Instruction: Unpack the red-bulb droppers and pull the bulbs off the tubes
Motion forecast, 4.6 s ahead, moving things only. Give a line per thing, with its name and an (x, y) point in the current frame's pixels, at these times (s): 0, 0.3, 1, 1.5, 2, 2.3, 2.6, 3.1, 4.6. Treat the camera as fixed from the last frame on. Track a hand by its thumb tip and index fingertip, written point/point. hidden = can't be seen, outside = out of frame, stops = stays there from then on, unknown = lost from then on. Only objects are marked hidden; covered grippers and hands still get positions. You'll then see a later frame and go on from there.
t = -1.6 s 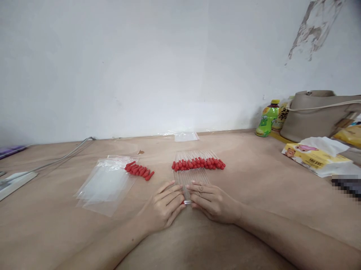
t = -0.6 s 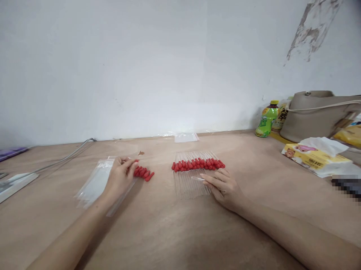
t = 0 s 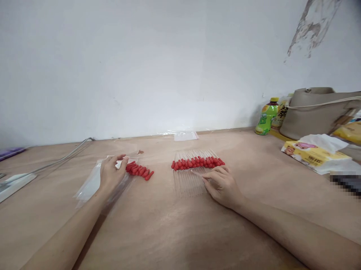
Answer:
clear dropper tube: (199, 175) (187, 175) (174, 184) hidden hidden hidden hidden hidden hidden
red rubber bulb: (173, 166) (173, 166) (173, 166) (171, 166) (167, 159) (170, 186) (174, 188) (176, 195) (150, 168)
clear dropper tube: hidden hidden hidden (174, 156) (171, 149) (184, 186) (187, 189) (185, 194) (191, 188)
left hand: (127, 158)/(126, 156) (162, 182)/(164, 177) (175, 203)/(173, 180) (172, 161)/(170, 166) (167, 158)/(166, 163) (165, 186)/(168, 185) (170, 190)/(173, 186) (177, 195)/(181, 190) (149, 172)/(153, 169)
right hand: (206, 179)/(203, 180) (191, 177)/(187, 177) (170, 188)/(176, 187) (199, 181)/(198, 183) (199, 182)/(195, 180) (193, 190)/(189, 171) (189, 193)/(185, 185) (187, 195)/(181, 186) (201, 188)/(193, 185)

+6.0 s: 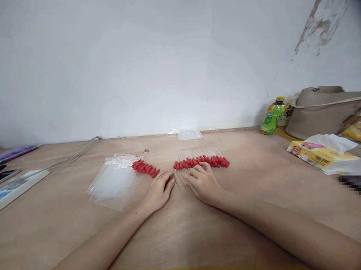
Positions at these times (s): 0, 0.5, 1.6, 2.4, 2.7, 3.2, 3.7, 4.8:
red rubber bulb: (175, 166) (175, 166) (172, 164) (173, 163) (173, 161) (172, 180) (179, 187) (181, 195)
clear dropper tube: hidden hidden (175, 155) (176, 154) (175, 151) (185, 179) (190, 187) (190, 194)
left hand: (173, 180)/(177, 173) (173, 181)/(175, 173) (171, 174)/(173, 168) (171, 164)/(168, 158) (173, 160)/(171, 155) (170, 182)/(174, 176) (178, 191)/(182, 182) (181, 197)/(185, 194)
right hand: (185, 182)/(183, 177) (177, 194)/(179, 187) (194, 184)/(193, 181) (206, 187)/(204, 183) (206, 186)/(204, 183) (204, 184)/(201, 167) (194, 187)/(189, 186) (194, 196)/(188, 194)

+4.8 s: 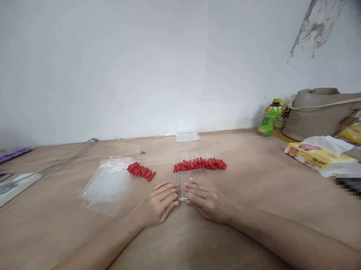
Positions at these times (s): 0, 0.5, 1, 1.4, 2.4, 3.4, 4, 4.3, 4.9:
red rubber bulb: (177, 200) (161, 181) (139, 164) (136, 165) hidden hidden hidden hidden hidden
clear dropper tube: (186, 199) (192, 190) (188, 181) (189, 181) (172, 184) hidden hidden hidden hidden
red rubber bulb: hidden (175, 169) (175, 169) (175, 169) (175, 169) (174, 166) (166, 171) (178, 192) (182, 195)
clear dropper tube: hidden hidden hidden hidden hidden (177, 158) (173, 161) (193, 192) (191, 195)
left hand: (176, 202)/(181, 198) (158, 183)/(162, 180) (141, 165)/(139, 164) (143, 166)/(142, 166) (166, 183)/(169, 179) (181, 167)/(176, 169) (164, 174)/(164, 175) (171, 196)/(174, 195) (184, 199)/(189, 191)
right hand: (190, 201)/(184, 198) (198, 191)/(192, 187) (195, 186)/(191, 185) (195, 186)/(190, 185) (167, 193)/(172, 186) (199, 188)/(197, 189) (202, 186)/(197, 173) (194, 195)/(189, 185) (192, 197)/(187, 192)

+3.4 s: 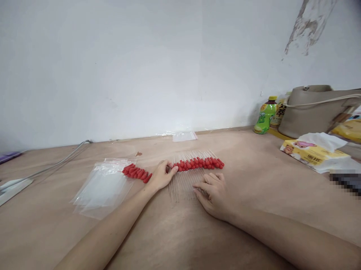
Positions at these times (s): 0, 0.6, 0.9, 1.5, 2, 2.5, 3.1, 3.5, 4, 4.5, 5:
red rubber bulb: (171, 167) (162, 172) (175, 194) (179, 197) (181, 202) (169, 196) (125, 164) (138, 171) hidden hidden hidden
clear dropper tube: (174, 158) (170, 162) (190, 194) (188, 196) (190, 201) (202, 184) (208, 171) (206, 175) (206, 175) hidden hidden
left hand: (178, 167)/(173, 170) (160, 176)/(160, 177) (168, 198)/(171, 197) (181, 201)/(186, 192) (180, 203)/(185, 200) (169, 198)/(174, 195) (126, 168)/(123, 163) (140, 171)/(140, 171) (153, 168)/(153, 168) (172, 166)/(167, 172) (163, 178)/(163, 176)
right hand: (197, 189)/(194, 189) (199, 186)/(194, 174) (191, 196)/(186, 186) (189, 198)/(185, 194) (191, 204)/(187, 201) (209, 187)/(201, 183) (216, 177)/(212, 177) (211, 179)/(208, 178) (210, 177)/(208, 176) (211, 174)/(209, 176) (210, 176)/(208, 162)

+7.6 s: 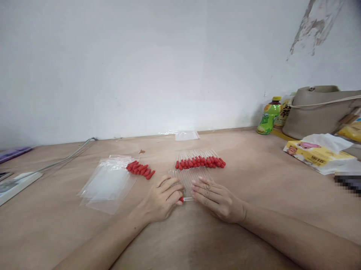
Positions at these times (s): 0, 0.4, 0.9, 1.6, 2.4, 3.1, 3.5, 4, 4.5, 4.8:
red rubber bulb: (181, 200) (150, 165) (150, 171) (162, 171) stops
clear dropper tube: (191, 199) (195, 177) (181, 179) (177, 182) hidden hidden hidden hidden hidden hidden
red rubber bulb: (177, 166) (177, 166) (177, 166) (177, 166) (176, 165) (170, 184) (175, 191) (182, 194) (182, 197) (180, 200)
clear dropper tube: hidden hidden hidden hidden (179, 157) (185, 181) (191, 190) (190, 193) (190, 196) (190, 199)
left hand: (180, 198)/(180, 198) (147, 166)/(153, 160) (153, 170)/(152, 171) (174, 190)/(173, 178) (176, 163)/(172, 167) (167, 185)/(168, 183) (172, 193)/(174, 191) (182, 196)/(187, 190) (182, 198)/(187, 195) (181, 202)/(186, 200)
right hand: (207, 201)/(192, 196) (204, 181)/(196, 173) (185, 175)/(180, 174) (178, 189)/(179, 182) (206, 178)/(203, 180) (201, 183)/(195, 167) (192, 193)/(189, 187) (189, 198)/(185, 186) (192, 200)/(184, 196) (194, 203)/(186, 197)

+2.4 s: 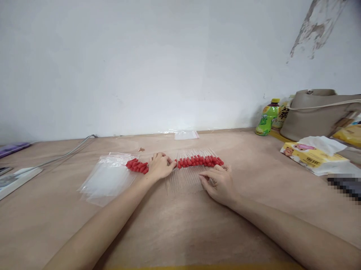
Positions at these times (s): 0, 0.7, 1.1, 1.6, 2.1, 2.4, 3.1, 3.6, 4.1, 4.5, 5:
red rubber bulb: (175, 164) (169, 181) (174, 188) (180, 191) (180, 194) (178, 197) (153, 165) (152, 171) hidden hidden hidden
clear dropper tube: (178, 155) (184, 179) (189, 188) (188, 191) (188, 193) (188, 196) (201, 176) (193, 176) (180, 180) (177, 182) hidden
left hand: (176, 161)/(171, 165) (166, 182)/(167, 181) (171, 190)/(172, 188) (180, 193)/(185, 188) (180, 196)/(185, 193) (179, 199)/(184, 197) (153, 167)/(155, 164) (157, 171)/(154, 171) (168, 185)/(170, 177) (167, 184)/(174, 180) (167, 178)/(171, 176)
right hand: (204, 177)/(201, 179) (199, 181)/(194, 166) (190, 191)/(187, 185) (187, 196)/(183, 184) (190, 197)/(183, 193) (192, 200)/(184, 195) (204, 183)/(195, 176) (201, 182)/(196, 181) (182, 181)/(180, 178) (169, 194)/(173, 181) (198, 179)/(199, 176)

